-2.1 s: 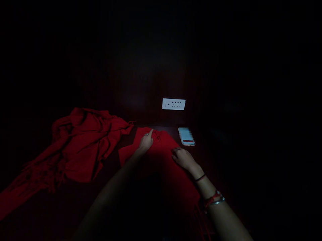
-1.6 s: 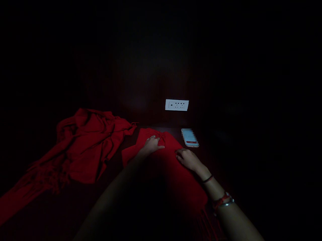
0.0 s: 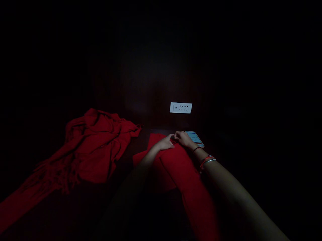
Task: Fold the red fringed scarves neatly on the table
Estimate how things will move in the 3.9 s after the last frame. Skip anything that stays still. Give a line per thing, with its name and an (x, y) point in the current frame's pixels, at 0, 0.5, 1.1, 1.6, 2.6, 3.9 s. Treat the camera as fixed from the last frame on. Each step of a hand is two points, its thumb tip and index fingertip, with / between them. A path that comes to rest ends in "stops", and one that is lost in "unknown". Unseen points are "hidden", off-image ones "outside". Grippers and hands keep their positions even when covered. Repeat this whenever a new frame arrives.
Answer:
right hand: (176, 137)/(175, 139) (178, 141)/(177, 142) (190, 155)/(188, 154) (183, 144)/(180, 145) (179, 145)/(177, 147) (182, 144)/(182, 146)

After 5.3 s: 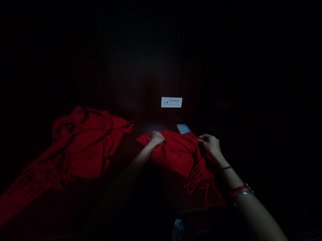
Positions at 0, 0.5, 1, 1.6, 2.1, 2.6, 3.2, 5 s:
red fringed scarf: (181, 153) (184, 153) (188, 151) (189, 149) (187, 153) (188, 155) (175, 149) (169, 157)

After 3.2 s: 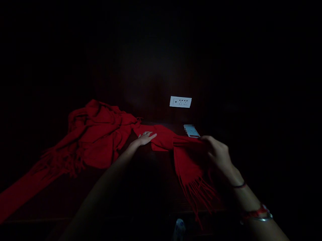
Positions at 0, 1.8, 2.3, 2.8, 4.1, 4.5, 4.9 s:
red fringed scarf: (181, 149) (175, 157) (183, 159) (186, 158) (180, 148) (179, 153) (179, 152)
left hand: (156, 136)/(154, 134) (150, 142)/(151, 135) unknown
right hand: (208, 149)/(198, 142) (178, 153)/(177, 139) (194, 145)/(190, 135) (201, 140)/(200, 134) (188, 139)/(186, 128) (192, 158)/(184, 149) (193, 153)/(186, 143)

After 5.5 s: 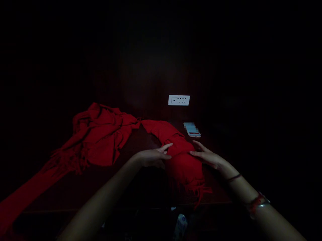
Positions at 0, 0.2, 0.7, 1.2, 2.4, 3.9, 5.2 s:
red fringed scarf: (179, 153) (181, 156) (183, 158) (182, 158) (177, 160) (175, 159) (167, 165)
left hand: (172, 158)/(173, 145) (168, 154)/(174, 149) (174, 172)/(179, 165) (174, 171)/(183, 169) (164, 145)/(161, 146) (157, 143)/(159, 138) (158, 147)/(157, 139)
right hand: (190, 152)/(192, 141) (198, 159)/(193, 143) (198, 169)/(190, 146) (202, 172)/(193, 155) (179, 141)/(182, 144) (183, 136)/(180, 134) (165, 154)/(168, 140)

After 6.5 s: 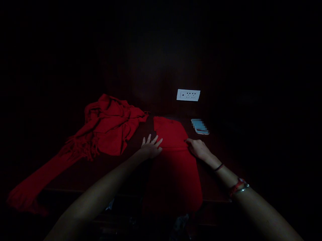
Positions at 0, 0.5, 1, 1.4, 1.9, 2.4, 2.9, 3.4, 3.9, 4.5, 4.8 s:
red fringed scarf: (175, 163) (175, 161) (175, 161) (178, 155) (179, 155) (173, 150) (174, 150) (171, 147) (177, 150) stops
left hand: (162, 148)/(163, 140) (168, 140)/(170, 130) (161, 130)/(160, 127) (156, 126)/(155, 124) (152, 127)/(150, 126) (151, 130)/(151, 127) (150, 128)/(149, 124) (154, 126)/(153, 122) (156, 131)/(155, 127) (158, 126)/(158, 122) (159, 128)/(160, 121)
right hand: (191, 147)/(184, 142) (173, 146)/(173, 136) (179, 128)/(178, 128) (164, 136)/(165, 127) (167, 132)/(166, 127) (167, 126)/(165, 126) (172, 122)/(172, 121) (165, 118)/(166, 116) (175, 124)/(172, 118) (167, 141)/(165, 134) (169, 141)/(166, 131)

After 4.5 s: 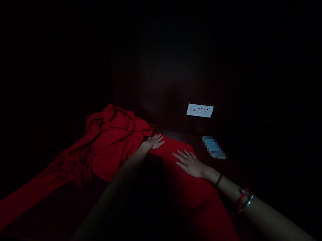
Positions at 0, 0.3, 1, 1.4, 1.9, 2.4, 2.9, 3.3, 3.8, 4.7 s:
red fringed scarf: (189, 181) (189, 181) (189, 181) (189, 181) (196, 206) (199, 213) (196, 211) (187, 210) (185, 207) (185, 207)
left hand: (164, 143)/(164, 137) (165, 145)/(167, 137) (172, 162)/(174, 152) (170, 166)/(172, 154) (165, 162)/(164, 154) (160, 167)/(164, 151) (159, 163)/(163, 148) (150, 153)/(160, 143) (159, 167)/(163, 156) (162, 164)/(166, 156)
right hand: (176, 164)/(172, 154) (179, 166)/(175, 152) (180, 183)/(179, 162) (191, 192)/(188, 169) (209, 178)/(205, 165) (180, 200)/(172, 191) (178, 203)/(176, 204) (166, 218)/(162, 211) (181, 230)/(168, 204) (173, 185)/(169, 169)

